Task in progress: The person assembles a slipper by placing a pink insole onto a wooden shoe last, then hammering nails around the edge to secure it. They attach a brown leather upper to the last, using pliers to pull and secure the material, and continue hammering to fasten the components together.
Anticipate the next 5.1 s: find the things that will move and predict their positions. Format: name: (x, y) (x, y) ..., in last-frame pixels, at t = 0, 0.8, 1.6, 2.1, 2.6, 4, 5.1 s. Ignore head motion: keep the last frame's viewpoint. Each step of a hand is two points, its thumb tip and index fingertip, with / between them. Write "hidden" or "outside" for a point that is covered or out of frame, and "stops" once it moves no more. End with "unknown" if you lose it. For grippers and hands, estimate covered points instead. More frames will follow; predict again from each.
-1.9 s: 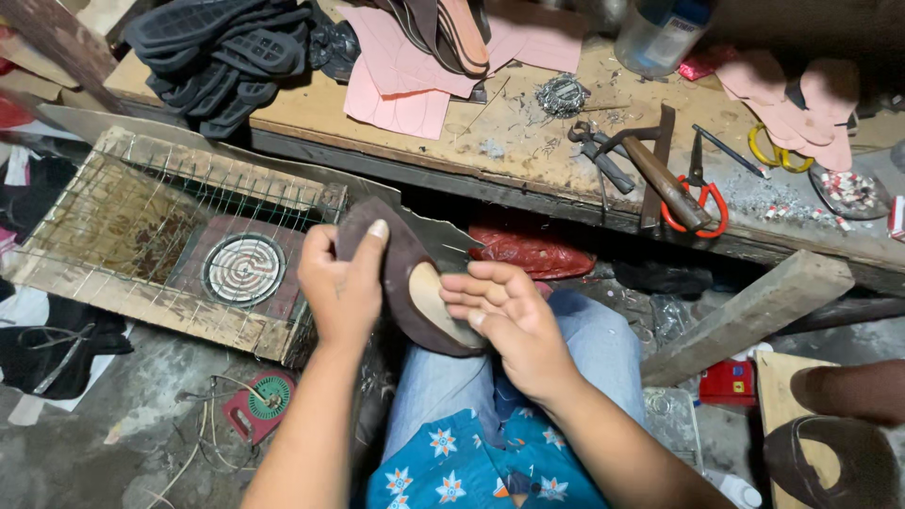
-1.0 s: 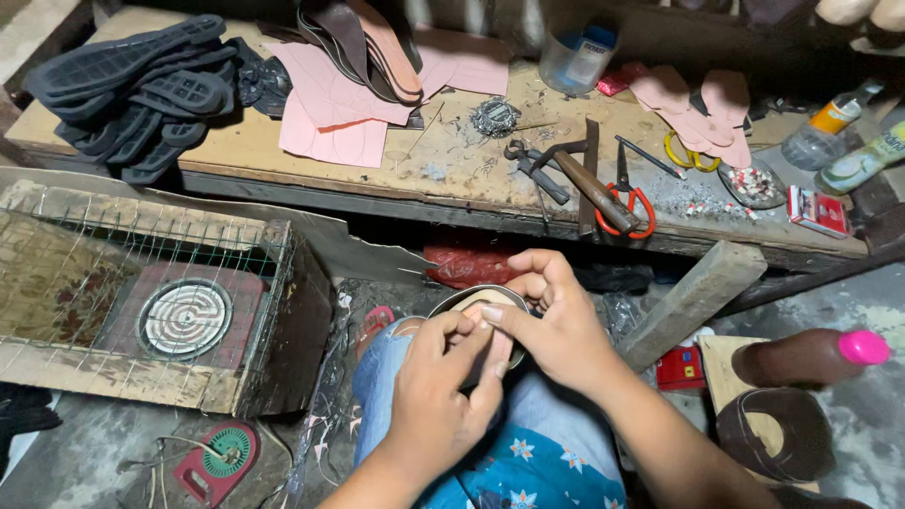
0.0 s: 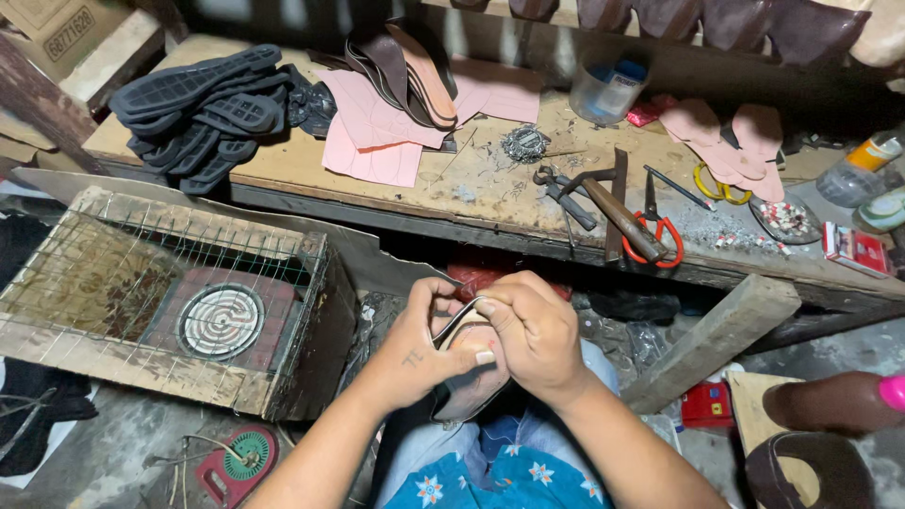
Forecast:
wooden shoe last with brown leather upper and pink insole: (468, 361) (454, 353) (423, 361) (420, 336) (425, 331) (478, 378) (440, 328)
grey-handled pincer pliers: (564, 197) (564, 197) (564, 197) (566, 188) (617, 148) (592, 435) (443, 301)
wooden-handled hammer: (618, 213) (618, 213) (642, 191) (652, 211) stops
left hand: (481, 355)/(457, 290) (457, 337)/(464, 306) (419, 349)/(423, 316) (411, 307)/(405, 277) (421, 314)/(412, 282) (541, 420)/(552, 376) (416, 275)/(426, 253)
right hand: (487, 302)/(484, 299) (491, 325)/(489, 318) (642, 218)/(658, 202) (566, 209)/(579, 199) (654, 180)/(636, 183) (597, 478)/(600, 435) (464, 345)/(478, 331)

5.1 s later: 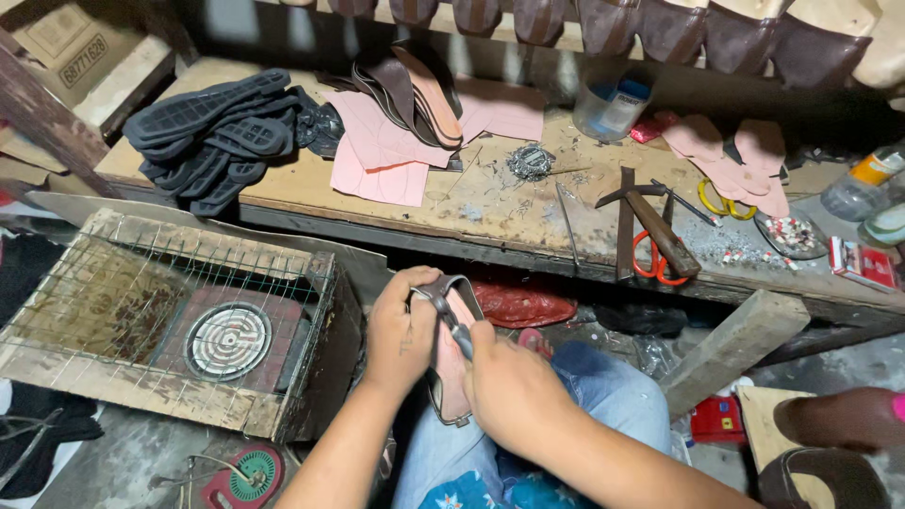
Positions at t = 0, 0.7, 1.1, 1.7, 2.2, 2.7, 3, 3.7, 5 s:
wooden shoe last with brown leather upper and pink insole: (450, 349) (443, 349) (460, 343) (448, 352) (490, 359) (495, 439) (503, 439) (457, 365) (413, 374)
grey-handled pincer pliers: (452, 322) (468, 372) (488, 380) (549, 229) (556, 246) (556, 246) (556, 246) (556, 246) (584, 221)
wooden-handled hammer: (655, 226) (655, 226) (655, 226) (655, 226) (651, 214) (641, 426) (640, 436) (691, 256) (682, 240)
left hand: (425, 296)/(435, 274) (444, 323)/(443, 310) (455, 328)/(445, 306) (428, 321)/(421, 293) (493, 359)/(488, 314) (538, 416)/(540, 412) (547, 414)/(551, 405) (459, 351)/(461, 311) (410, 368)/(407, 337)
right hand: (474, 366)/(487, 351) (478, 400)/(490, 381) (489, 412)/(498, 379) (545, 257)/(563, 219) (646, 230)/(676, 228) (630, 458)/(630, 448) (627, 471)/(625, 461) (676, 286)/(704, 259) (578, 277)/(585, 262)

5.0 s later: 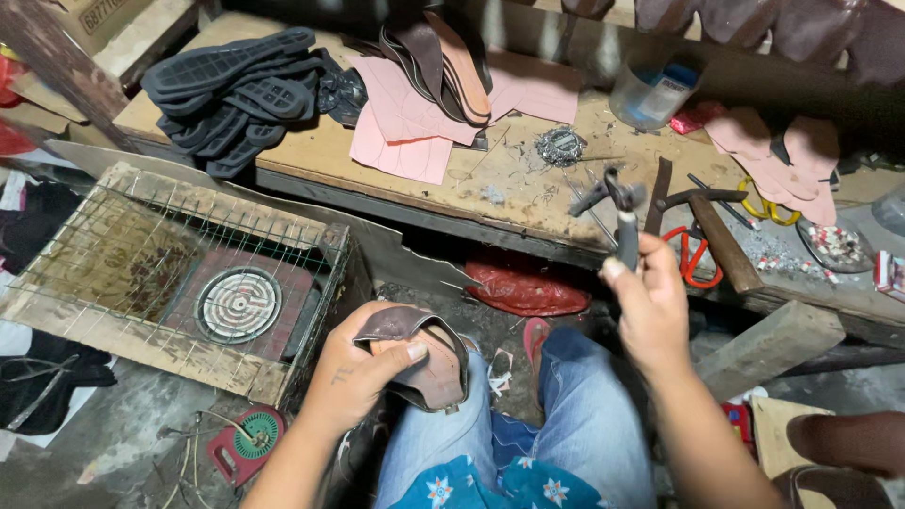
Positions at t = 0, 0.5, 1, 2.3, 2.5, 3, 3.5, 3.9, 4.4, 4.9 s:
wooden shoe last with brown leather upper and pink insole: (421, 356) (440, 376) (442, 397) (501, 389) (506, 389) (505, 391) (504, 386) (505, 384) (507, 382) (476, 372)
grey-handled pincer pliers: (615, 212) (517, 450) (521, 465) (502, 450) (512, 438) (504, 442) (487, 415) (487, 420) (498, 410) (543, 402)
left hand: (419, 350)/(418, 318) (453, 405)/(455, 365) (457, 427)/(461, 381) (447, 408)/(468, 375) (448, 420)/(470, 387) (455, 429)/(471, 394) (453, 400)/(465, 366) (470, 384)/(472, 370) (467, 402)/(471, 363) (451, 376)/(450, 322)
right hand: (602, 271)/(611, 255) (533, 484)/(484, 451) (524, 487)/(493, 473) (507, 493)/(499, 413) (518, 487)/(507, 414) (511, 478)/(504, 428) (497, 446)/(505, 414) (500, 460)/(510, 433) (501, 442)/(506, 405) (515, 420)/(533, 382)

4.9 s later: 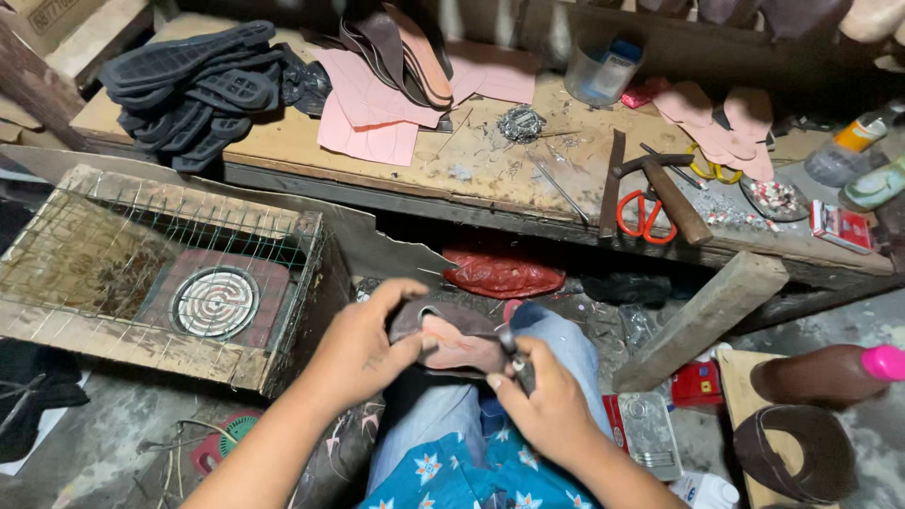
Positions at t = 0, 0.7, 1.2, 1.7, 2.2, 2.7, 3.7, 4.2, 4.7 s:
wooden shoe last with brown leather upper and pink insole: (452, 339) (505, 355) (502, 385) (527, 342) (532, 349) (525, 345) (504, 346) (485, 361) (489, 327)
grey-handled pincer pliers: (519, 365) (595, 387) (584, 414) (555, 351) (555, 367) (553, 364) (575, 442) (590, 446) (590, 446)
left hand: (428, 343)/(424, 293) (549, 368)/(548, 317) (553, 400)/(571, 358) (540, 352)/(540, 314) (528, 360)/(538, 322) (535, 339)/(536, 319) (520, 327)/(520, 290) (472, 292)/(513, 305) (465, 329)/(499, 306)
right hand: (494, 383)/(508, 346) (584, 403)/(588, 386) (580, 443)/(594, 418) (549, 362)/(565, 347) (563, 394)/(569, 374) (558, 387)/(571, 370) (569, 446)/(580, 420) (549, 396)/(548, 363) (543, 335)/(540, 303)

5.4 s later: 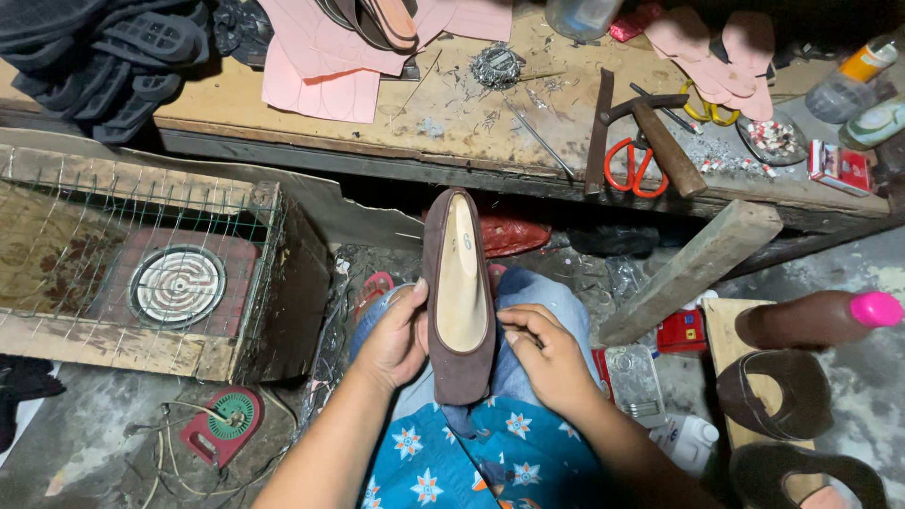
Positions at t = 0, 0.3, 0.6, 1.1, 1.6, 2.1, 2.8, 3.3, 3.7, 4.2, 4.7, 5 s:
wooden shoe last with brown leather upper and pink insole: (458, 297) (460, 300) (458, 290) (479, 292) (463, 311) (473, 330) (506, 335) (496, 285) (484, 279) (458, 292) (444, 288) (448, 267)
left hand: (424, 282)/(462, 275) (430, 288)/(460, 283) (429, 280)/(455, 272) (448, 320)/(423, 265) (445, 337)/(428, 299) (462, 359)/(440, 305) (497, 351)/(502, 292) (483, 274)/(494, 241) (467, 260)/(491, 258) (432, 260)/(472, 253) (417, 275)/(443, 263) (438, 278)/(441, 254)
right hand: (513, 337)/(502, 320) (510, 340)/(498, 322) (505, 341)/(496, 310) (521, 270)/(502, 257) (519, 297)/(482, 307) (520, 306)/(520, 265) (542, 314)/(536, 302) (533, 332)/(523, 302) (522, 301)/(516, 290) (505, 320)/(493, 303) (482, 339)/(494, 308) (568, 251)/(535, 265)

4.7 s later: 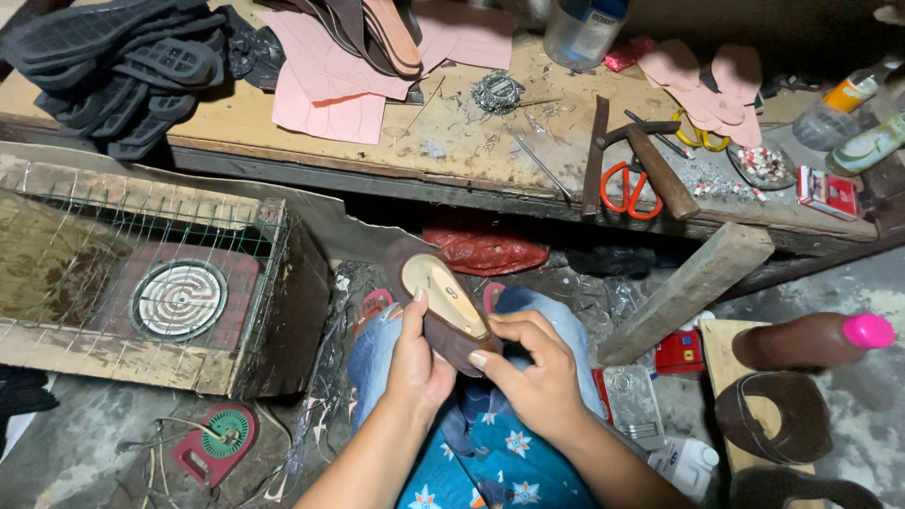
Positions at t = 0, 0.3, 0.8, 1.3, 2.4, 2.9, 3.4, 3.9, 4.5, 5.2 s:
wooden shoe last with brown leather upper and pink insole: (444, 305) (448, 285) (451, 290) (449, 310) (462, 377) (485, 393) (465, 374) (448, 375) (451, 379) (419, 298)
left hand: (417, 293)/(443, 281) (438, 296)/(442, 272) (437, 285)/(453, 272) (411, 286)/(454, 279) (463, 344)/(467, 307) (494, 417)/(498, 348) (449, 322)/(466, 300) (449, 323)/(427, 280) (465, 356)/(445, 290) (422, 330)/(345, 262)
right hand: (480, 357)/(493, 326) (565, 271)/(533, 285) (556, 277)/(532, 299) (519, 313)/(493, 328) (501, 343)/(503, 314) (539, 359)/(517, 344) (484, 372)/(502, 314) (471, 347)/(469, 326) (479, 360)/(469, 322) (505, 344)/(455, 355)

